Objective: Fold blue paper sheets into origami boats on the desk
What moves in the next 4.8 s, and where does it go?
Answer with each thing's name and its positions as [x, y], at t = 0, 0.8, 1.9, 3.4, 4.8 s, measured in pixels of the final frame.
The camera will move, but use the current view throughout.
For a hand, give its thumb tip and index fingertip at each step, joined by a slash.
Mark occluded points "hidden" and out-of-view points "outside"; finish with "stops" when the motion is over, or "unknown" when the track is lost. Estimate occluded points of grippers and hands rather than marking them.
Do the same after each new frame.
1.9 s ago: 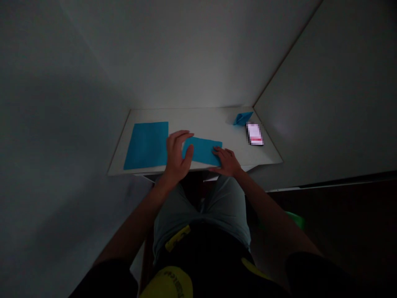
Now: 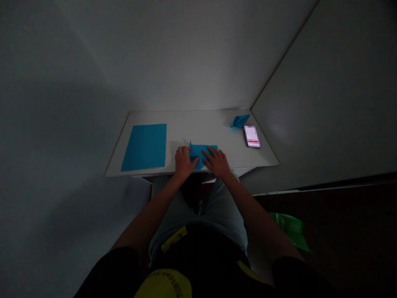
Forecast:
blue paper sheet: [202, 155] [200, 155] [194, 151] [202, 160] [201, 158]
left hand: [196, 156]/[191, 150] [194, 151]/[185, 146] [187, 156]/[182, 153] [191, 156]/[194, 152] [198, 171]/[199, 162]
right hand: [204, 160]/[202, 150] [202, 163]/[202, 151] [204, 165]/[206, 159] [212, 154]/[206, 148] [206, 172]/[203, 156]

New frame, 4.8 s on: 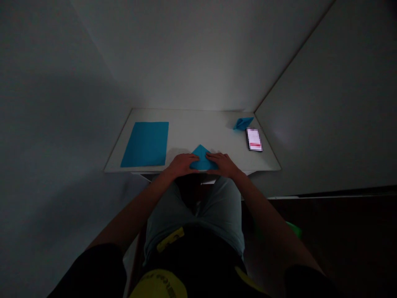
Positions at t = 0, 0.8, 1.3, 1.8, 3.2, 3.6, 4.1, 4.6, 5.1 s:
left hand: [198, 172]/[200, 163] [200, 158]/[196, 159] [196, 159]/[198, 154] [197, 167]/[202, 161] [202, 162]/[204, 156] [198, 164]/[203, 158] [200, 175]/[202, 159] [185, 171]/[189, 166] [186, 166]/[185, 156]
right hand: [206, 173]/[204, 157] [209, 160]/[207, 159] [211, 157]/[207, 153] [208, 166]/[204, 159] [213, 156]/[215, 147] [211, 172]/[208, 165] [212, 156]/[214, 154] [214, 154]/[215, 151] [214, 157]/[214, 148]

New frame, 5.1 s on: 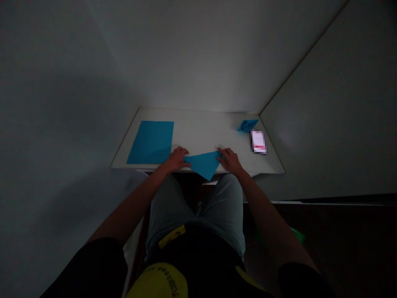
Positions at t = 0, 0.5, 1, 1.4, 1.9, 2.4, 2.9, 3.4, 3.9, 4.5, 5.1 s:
blue paper sheet: [205, 163] [206, 164] [204, 165] [205, 164] [205, 163] [204, 163] [205, 161] [205, 164] [207, 164] [207, 164] [206, 149]
left hand: [189, 165]/[188, 155] [189, 165]/[189, 157] [189, 165]/[185, 157] [189, 163]/[185, 161] [189, 160]/[185, 159] [189, 158]/[185, 155] [187, 158]/[187, 153] [188, 161]/[189, 159] [188, 167]/[192, 162] [191, 170]/[194, 165] [190, 149]/[188, 148]
right hand: [217, 157]/[217, 148] [216, 162]/[217, 151] [215, 162]/[217, 154] [215, 161]/[217, 150] [215, 161]/[217, 151] [215, 160]/[217, 151] [215, 157]/[218, 149] [217, 158]/[219, 154] [225, 159]/[221, 159] [212, 172]/[214, 156] [218, 156]/[221, 155]

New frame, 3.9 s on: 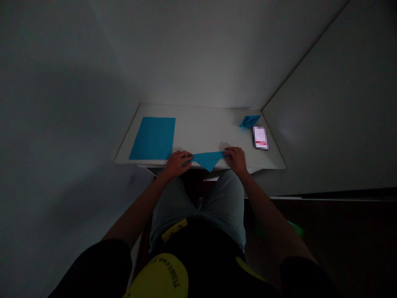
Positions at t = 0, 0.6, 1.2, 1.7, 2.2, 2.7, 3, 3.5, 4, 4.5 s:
blue paper sheet: [208, 160] [209, 160] [208, 145] [207, 145] [207, 145] [207, 148] [203, 149] [205, 154] [205, 157] [210, 149]
left hand: [190, 163]/[194, 158] [193, 166]/[195, 161] [192, 145]/[190, 144] [196, 151]/[193, 149] [195, 149]/[191, 150] [197, 152]/[194, 154] [197, 155]/[195, 150] [197, 152]/[197, 149] [201, 165]/[205, 152] [203, 150]/[203, 148]
right hand: [226, 155]/[222, 155] [214, 167]/[215, 152] [220, 152]/[222, 151] [220, 151]/[221, 147] [219, 152]/[221, 147] [215, 149]/[215, 146] [209, 156]/[204, 152] [213, 151]/[212, 150] [209, 162]/[206, 152] [217, 150]/[215, 150]

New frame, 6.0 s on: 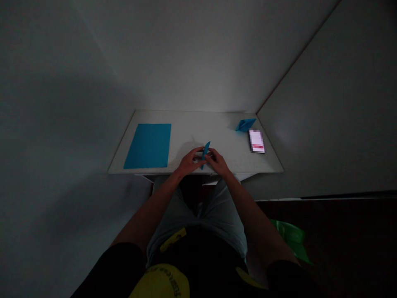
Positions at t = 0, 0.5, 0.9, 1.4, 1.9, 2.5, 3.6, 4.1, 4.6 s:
blue paper sheet: [205, 153] [205, 153] [203, 156] [201, 156] [203, 153] [201, 149] [206, 158] [213, 144] [237, 123]
left hand: [206, 162]/[204, 149] [204, 160]/[204, 149] [195, 155]/[200, 149] [200, 155]/[197, 152] [197, 148]/[196, 151] [198, 151]/[193, 148] [191, 145]/[193, 151] [186, 144]/[190, 145] [192, 146]/[194, 150]
right hand: [204, 156]/[204, 150] [205, 156]/[204, 149] [210, 153]/[206, 150] [206, 155]/[206, 152] [209, 150]/[210, 153] [212, 150]/[216, 149] [216, 168]/[213, 161] [223, 161]/[217, 157] [232, 130]/[233, 129]

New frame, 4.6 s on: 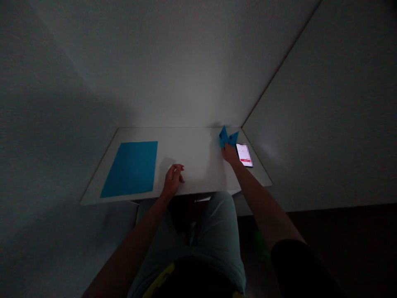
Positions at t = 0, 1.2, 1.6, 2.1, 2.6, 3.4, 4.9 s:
blue paper sheet: [131, 168] [180, 176] [189, 174] [189, 172] [187, 171] [190, 171] [193, 172]
left hand: [179, 165]/[182, 168] [178, 198]/[185, 193] [174, 189]/[170, 180] [174, 179]/[170, 169] [187, 181]/[187, 169] [187, 182]/[186, 172] [190, 182]/[190, 175]
right hand: [220, 144]/[220, 143] [197, 194]/[189, 182] [204, 180]/[208, 185] [207, 176]/[208, 163] [191, 187]/[190, 172] [200, 178]/[202, 172] [199, 182]/[198, 171]

